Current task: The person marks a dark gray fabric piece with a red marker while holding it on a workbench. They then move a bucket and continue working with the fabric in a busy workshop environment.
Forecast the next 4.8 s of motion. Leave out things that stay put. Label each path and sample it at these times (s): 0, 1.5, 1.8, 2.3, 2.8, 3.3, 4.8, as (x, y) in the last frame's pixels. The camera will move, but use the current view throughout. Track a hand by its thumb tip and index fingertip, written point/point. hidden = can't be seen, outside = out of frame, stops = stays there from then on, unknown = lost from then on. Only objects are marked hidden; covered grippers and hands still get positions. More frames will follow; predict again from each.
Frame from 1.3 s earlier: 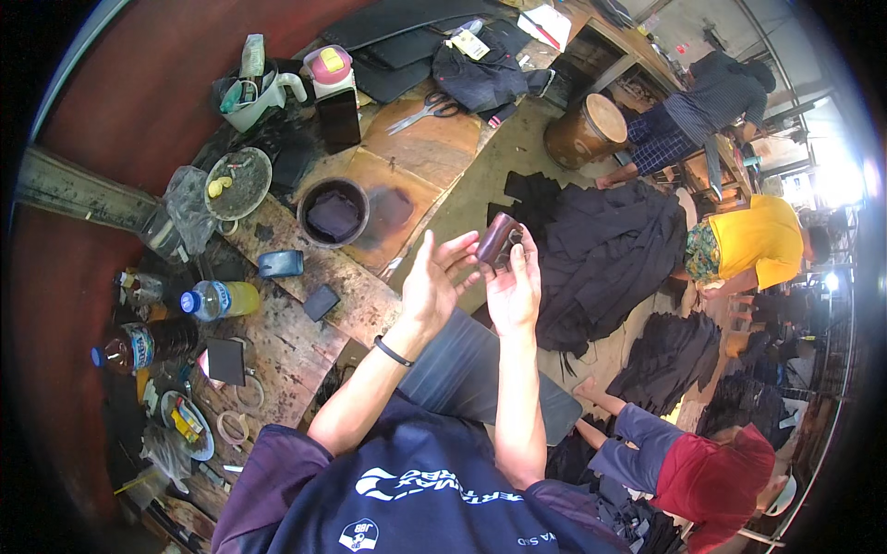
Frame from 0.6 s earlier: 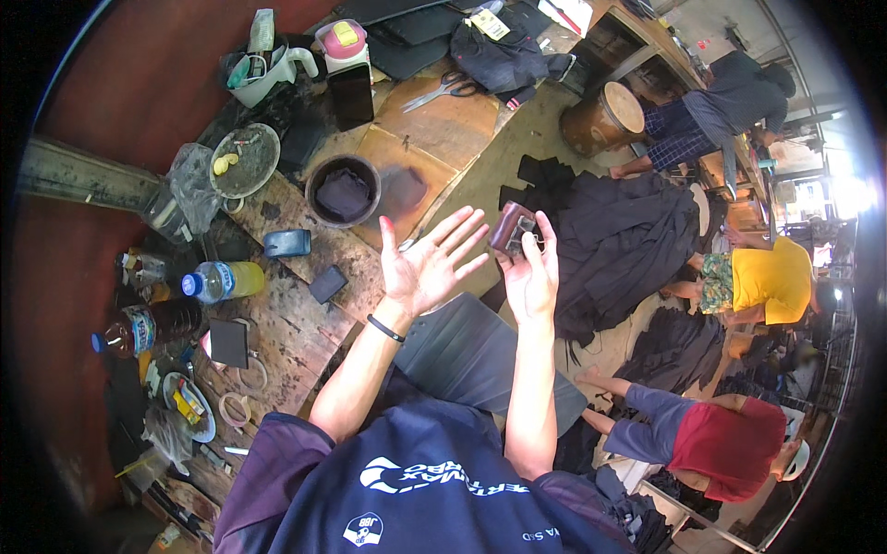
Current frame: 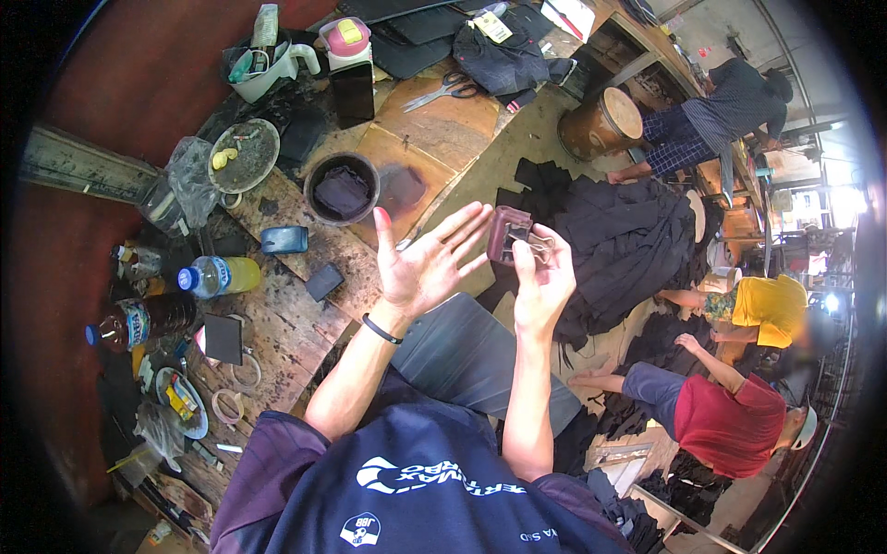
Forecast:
dark red ink pad with metal binder clip: (510, 237) (466, 275) (462, 318) (455, 332) (449, 345) (479, 345) (450, 336)
left hand: (370, 206)/(476, 204) (365, 180)/(464, 152) unknown
right hand: (518, 247)/(532, 226) (463, 288)/(481, 265) (461, 331)/(459, 255) (457, 326)/(436, 269) (449, 348)/(441, 293) (466, 348)/(500, 282) (452, 350)/(447, 287)

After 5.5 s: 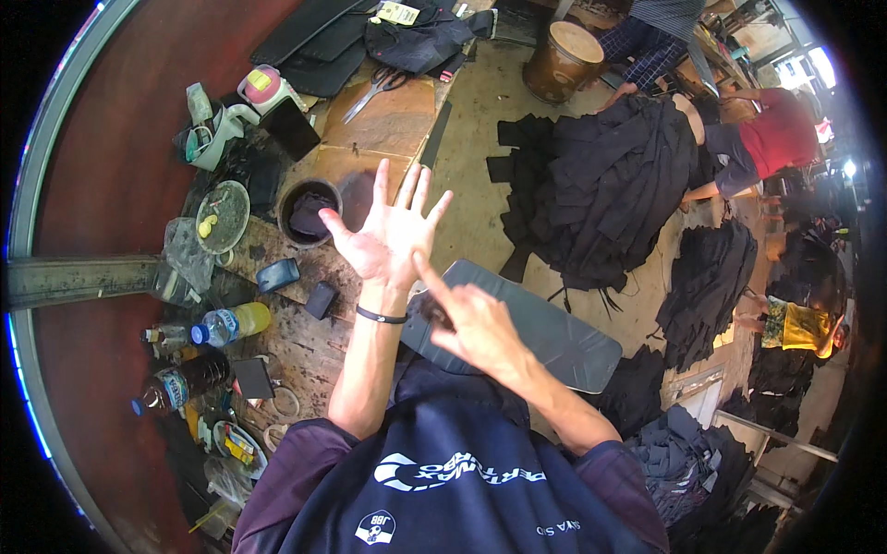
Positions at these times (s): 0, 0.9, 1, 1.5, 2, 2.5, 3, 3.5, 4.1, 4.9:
dark red ink pad with metal binder clip: (437, 313) (531, 240) (533, 230) (381, 178) (326, 196) (385, 172) (386, 179) (432, 153) (466, 146) (381, 184)
left hand: (314, 208)/(390, 157) (428, 262)/(416, 276) (438, 272)/(424, 270) (448, 281)/(430, 276) (452, 281)/(434, 276) (451, 282)/(433, 277) (449, 282)/(431, 278) (452, 245)/(435, 203) (479, 238)/(477, 207) (461, 280)/(457, 271)
right hand: (437, 328)/(421, 261) (553, 238)/(545, 196) (554, 227)/(549, 185) (378, 180)/(385, 162) (327, 204)/(332, 185) (375, 183)/(384, 169) (390, 188)/(395, 168) (425, 154)/(440, 146) (464, 146)/(476, 143) (382, 197)/(384, 177)

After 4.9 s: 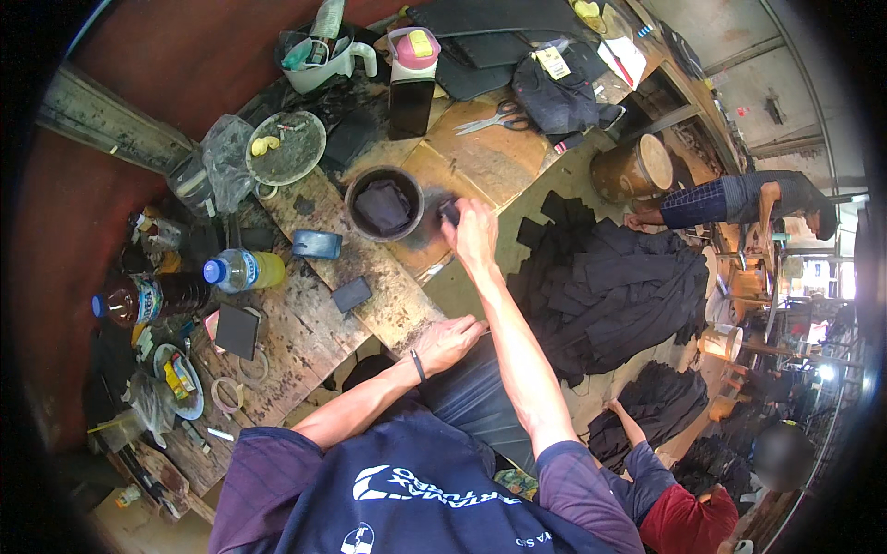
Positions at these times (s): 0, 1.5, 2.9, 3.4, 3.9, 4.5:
dark red ink pad with metal binder clip: (450, 213) (510, 238) (433, 185) (479, 190) (460, 209) (456, 209)
left hand: (477, 339)/(478, 330) (483, 299)/(457, 307) (477, 330)/(466, 318) (477, 330)/(464, 320) (476, 329)/(463, 320) (474, 293)/(478, 283)
right hand: (445, 225)/(457, 209) (505, 234)/(518, 230) (428, 189)/(440, 176) (490, 193)/(492, 182) (458, 216)/(474, 204) (499, 257)/(500, 236)

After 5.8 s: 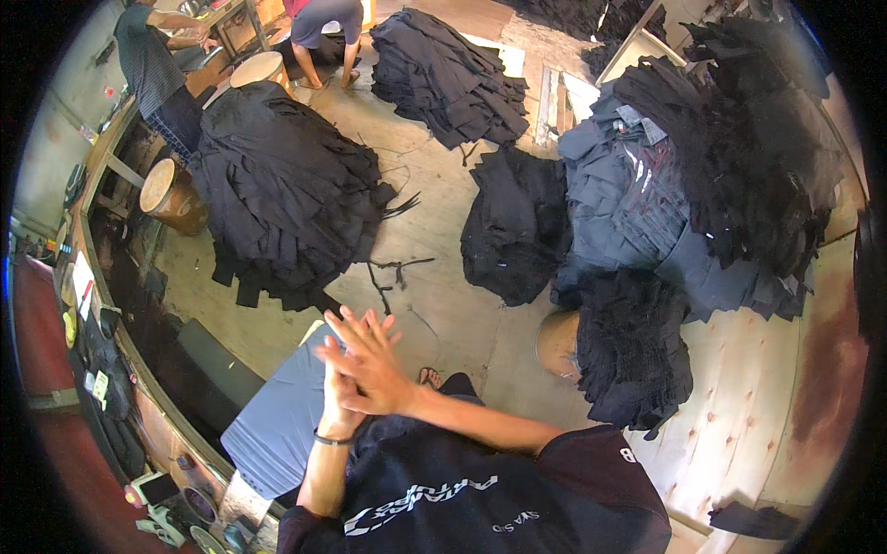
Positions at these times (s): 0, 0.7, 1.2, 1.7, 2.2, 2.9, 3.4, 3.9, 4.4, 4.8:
left hand: (311, 343)/(350, 308) (265, 436)/(238, 443) (291, 486)/(301, 518) (303, 501)/(313, 495) (291, 492)/(294, 488) (284, 488)/(294, 480) (284, 491)/(294, 486) stops
right hand: (330, 398)/(319, 331) (321, 367)/(316, 333) (317, 365)/(320, 337) (316, 362)/(319, 337) (299, 368)/(291, 347) (252, 413)/(251, 404) (321, 353)/(314, 325) (313, 355)/(307, 332) (287, 373)/(284, 363) (286, 376)/(285, 365)

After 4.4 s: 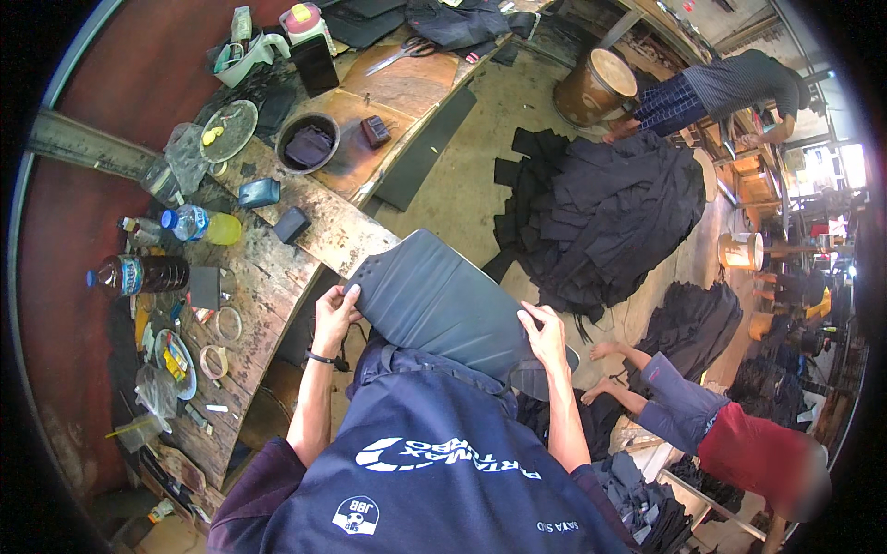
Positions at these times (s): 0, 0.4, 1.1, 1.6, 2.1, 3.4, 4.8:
small patterned lighter: hidden hidden hidden hidden hidden (680, 156) (541, 282)
left hand: (357, 286)/(357, 294) (355, 287)/(355, 296) (339, 280)/(327, 279) (392, 234)/(369, 219) (388, 233)/(365, 226) (374, 248)/(356, 242) (352, 285)/(353, 291)
right hand: (520, 314)/(524, 304) (518, 314)/(521, 304) (509, 312)/(515, 305) (518, 324)/(534, 315) (516, 327)/(525, 329) (680, 146)/(671, 156) (529, 292)/(543, 295)

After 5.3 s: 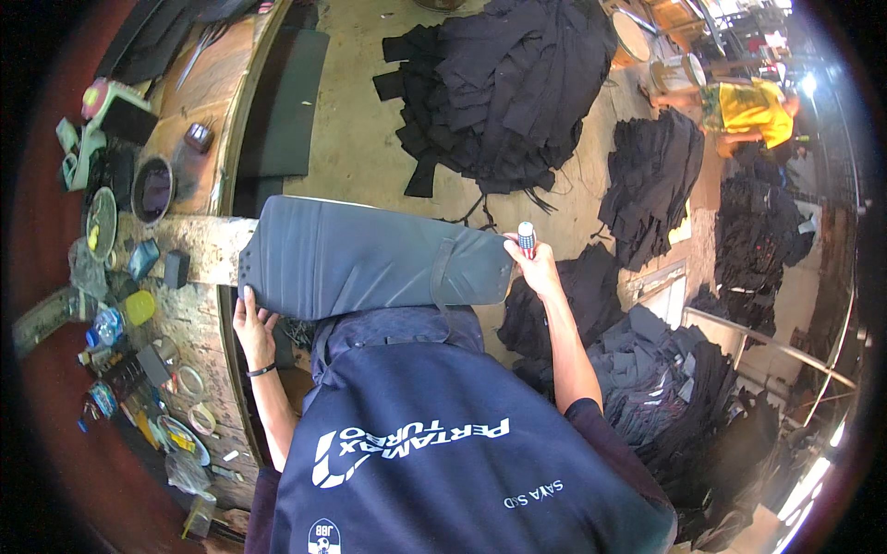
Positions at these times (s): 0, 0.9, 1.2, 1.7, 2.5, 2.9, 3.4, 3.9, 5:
small patterned lighter: (527, 240) (524, 300) (525, 293) (524, 308) (526, 301) (545, 264) (490, 246) (498, 302) (506, 342)
left hand: (246, 288)/(252, 291) (270, 212)/(265, 210) (270, 208)/(265, 206) (267, 205)/(263, 203) (274, 208)/(268, 203) (210, 264)/(199, 256) (193, 297)/(190, 295) (187, 104)/(191, 106) (478, 325)/(486, 315)
right hand: (506, 243)/(505, 239) (507, 294)/(514, 299) (505, 288)/(509, 293) (501, 297)/(506, 298) (505, 297)/(508, 300) (526, 255)/(532, 251) (465, 244)/(475, 236) (475, 293)/(487, 288) (485, 322)/(480, 323)

